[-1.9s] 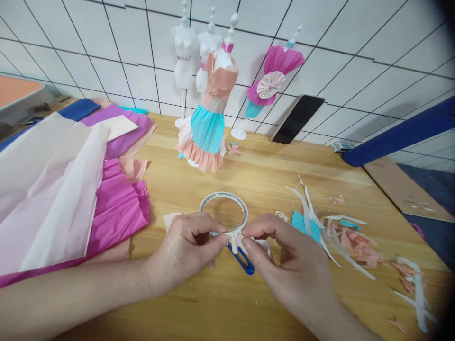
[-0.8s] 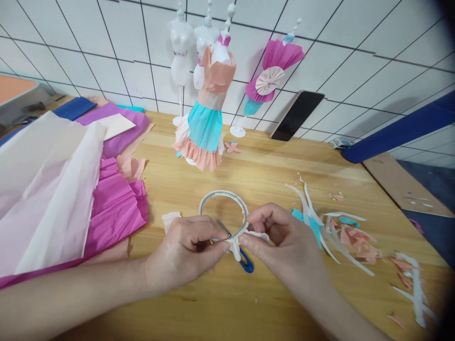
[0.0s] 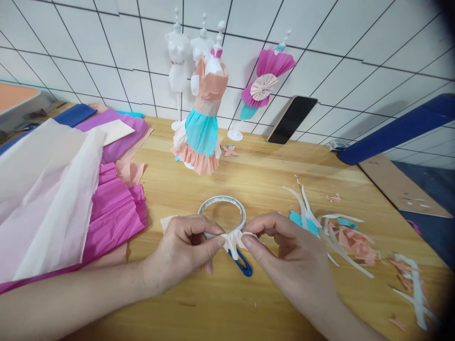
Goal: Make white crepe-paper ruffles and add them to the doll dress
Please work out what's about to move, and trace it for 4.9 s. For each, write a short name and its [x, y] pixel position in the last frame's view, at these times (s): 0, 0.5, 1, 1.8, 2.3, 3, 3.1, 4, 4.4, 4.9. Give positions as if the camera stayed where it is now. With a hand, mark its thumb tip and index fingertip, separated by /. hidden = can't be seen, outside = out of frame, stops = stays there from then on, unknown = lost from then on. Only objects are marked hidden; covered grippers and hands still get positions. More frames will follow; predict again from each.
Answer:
left hand: [229, 239]/[226, 243] [228, 243]/[230, 248] [227, 240]/[228, 246] [227, 242]/[230, 247] [228, 244]/[232, 249] [229, 250]/[234, 255] [229, 250]/[233, 255] [227, 241]/[230, 246] [226, 243]/[231, 248] [229, 252]/[230, 253]
right hand: [245, 233]/[247, 240] [245, 231]/[248, 239] [248, 229]/[255, 239] [246, 235]/[246, 249] [253, 231]/[252, 244] [248, 229]/[249, 241] [247, 229]/[250, 238] [249, 233]/[248, 246] [250, 231]/[253, 243] [246, 233]/[258, 233]

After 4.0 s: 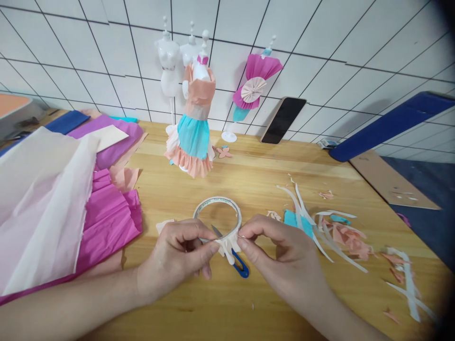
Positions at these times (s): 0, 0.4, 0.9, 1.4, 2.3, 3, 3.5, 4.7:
white tape roll: [218, 220] [218, 219] [221, 221] [221, 218] [219, 219] [217, 221] [223, 212] [234, 209]
white crepe-paper ruffle: [228, 246] [230, 247] [231, 251] [233, 248] [231, 248] [229, 249] [234, 236] [224, 236]
left hand: [221, 244]/[224, 249] [220, 246]/[225, 251] [223, 255]/[225, 256] [222, 247]/[223, 250] [219, 247]/[223, 250] [220, 251]/[223, 252] [213, 232]/[212, 232] [210, 223]/[204, 219]
right hand: [242, 235]/[241, 248] [244, 232]/[246, 245] [240, 235]/[251, 235] [250, 230]/[247, 238] [248, 231]/[247, 242] [245, 238]/[239, 243] [255, 213]/[257, 218] [262, 221]/[261, 202]

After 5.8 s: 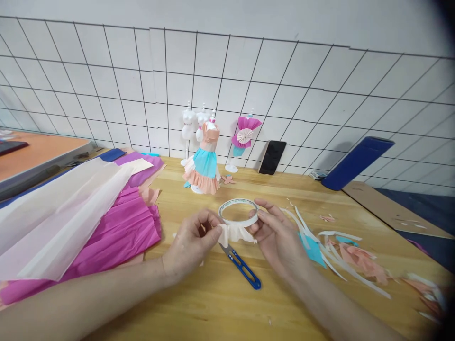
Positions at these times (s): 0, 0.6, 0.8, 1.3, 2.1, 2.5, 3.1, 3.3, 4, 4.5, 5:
white tape roll: [238, 212] [241, 213] [224, 202] [222, 199] [227, 202] [228, 205] [230, 209] [230, 209] [230, 208] [245, 229] [239, 222]
white crepe-paper ruffle: [235, 234] [237, 228] [231, 217] [229, 217] [232, 220] [233, 224] [235, 228] [235, 228] [235, 229] [239, 243] [231, 242]
blue thread snips: [242, 266] [242, 266] [242, 266] [242, 252] [267, 209] [262, 216] [257, 217] [256, 217] [261, 214] [269, 214] [263, 207]
left hand: [223, 228]/[218, 234] [230, 228]/[222, 230] [225, 219]/[217, 221] [222, 216]/[214, 218] [224, 219]/[216, 221] [226, 224]/[219, 227] [229, 229]/[220, 231] [229, 230]/[220, 231] [228, 231]/[221, 232] [232, 238]/[223, 238] [232, 238]/[224, 240]
right hand: [256, 208]/[258, 201] [265, 196]/[244, 198] [259, 201]/[246, 205] [258, 265]/[255, 261] [270, 209]/[271, 225] [265, 213]/[271, 230] [258, 216]/[274, 232] [257, 215]/[275, 232] [259, 210]/[275, 222] [255, 216]/[256, 226] [254, 209]/[249, 220]

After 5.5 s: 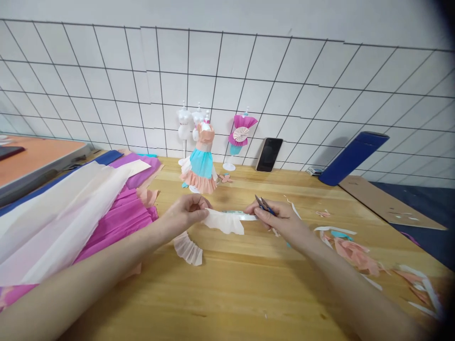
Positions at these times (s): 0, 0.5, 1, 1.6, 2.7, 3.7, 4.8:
white tape roll: [237, 215] [235, 211] [240, 200] [239, 214] [242, 206] [240, 211] [243, 216]
white crepe-paper ruffle: [224, 223] [223, 219] [225, 217] [223, 218] [226, 212] [226, 218] [238, 227]
white pleated crepe-paper ruffle: [188, 249] [188, 249] [188, 249] [188, 249] [191, 254] [195, 260] [196, 216]
blue thread snips: [265, 207] [266, 207] [273, 212] [268, 215] [271, 214] [269, 216] [275, 209]
left hand: [213, 215]/[205, 214] [214, 212]/[207, 213] [213, 223]/[215, 217] [210, 213]/[209, 216] [190, 247]/[188, 249] [198, 248]/[196, 251] [197, 213]/[194, 212]
right hand: [250, 208]/[246, 215] [251, 208]/[246, 212] [257, 208]/[250, 207] [253, 209]/[250, 215] [256, 207]/[254, 210] [254, 211]/[251, 212] [258, 207]/[257, 211]

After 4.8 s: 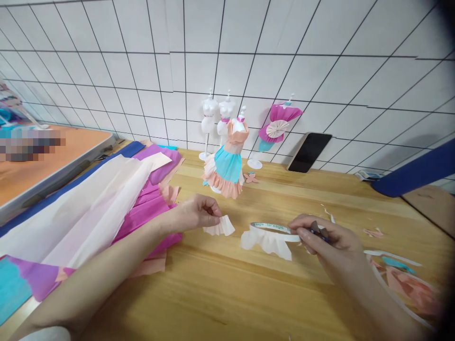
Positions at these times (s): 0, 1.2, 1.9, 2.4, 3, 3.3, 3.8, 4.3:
white tape roll: [274, 232] [275, 230] [281, 239] [261, 246] [248, 239] stops
white crepe-paper ruffle: [267, 242] [264, 244] [279, 266] [256, 268] [230, 266] [225, 261] [225, 262] [229, 263]
white pleated crepe-paper ruffle: [220, 226] [227, 242] [220, 248] [220, 238] [218, 230] [217, 226] [207, 248] hidden
blue thread snips: [319, 233] [321, 241] [334, 246] [303, 249] [264, 272] [280, 262] [270, 254] [267, 248]
left hand: [222, 223]/[218, 221] [222, 236]/[224, 243] [221, 238]/[217, 250] [226, 224]/[218, 233] [225, 214]/[216, 223] [225, 212]/[216, 221] [227, 234]/[210, 239] [233, 242]/[229, 250]
right hand: [296, 226]/[292, 229] [297, 231]/[293, 234] [309, 237]/[301, 238] [283, 240]/[276, 246] [271, 268]/[249, 271] [271, 262]/[258, 260] [253, 252]/[247, 247] [247, 249]/[243, 244]

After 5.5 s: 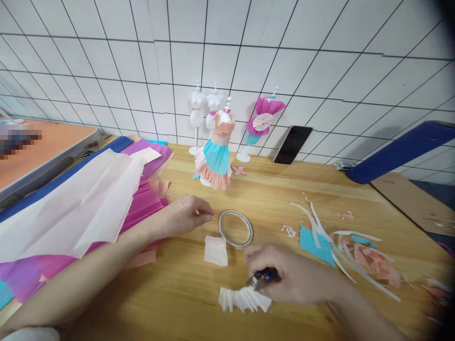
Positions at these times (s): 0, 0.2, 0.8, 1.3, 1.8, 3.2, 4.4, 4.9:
white crepe-paper ruffle: [215, 250] [215, 250] [215, 250] [215, 250] [215, 250] [213, 237] hidden [209, 240]
white pleated crepe-paper ruffle: [244, 300] [242, 280] [239, 274] [243, 271] [240, 270] [250, 287] [244, 306] [239, 295]
blue thread snips: [262, 278] [259, 260] [261, 254] [262, 254] [258, 252] [267, 234] [274, 303] [274, 270]
left hand: [210, 216]/[213, 220] [207, 217]/[211, 223] [200, 216]/[206, 224] [214, 251]/[224, 240] [222, 241]/[221, 233] [230, 277]/[231, 284] [234, 251]/[233, 266] unknown
right hand: [262, 288]/[271, 299] [258, 267]/[266, 276] [250, 261]/[264, 270] [258, 260]/[258, 266] [256, 261]/[260, 270] [251, 241]/[246, 243] [265, 304]/[268, 320] [256, 271]/[255, 282]

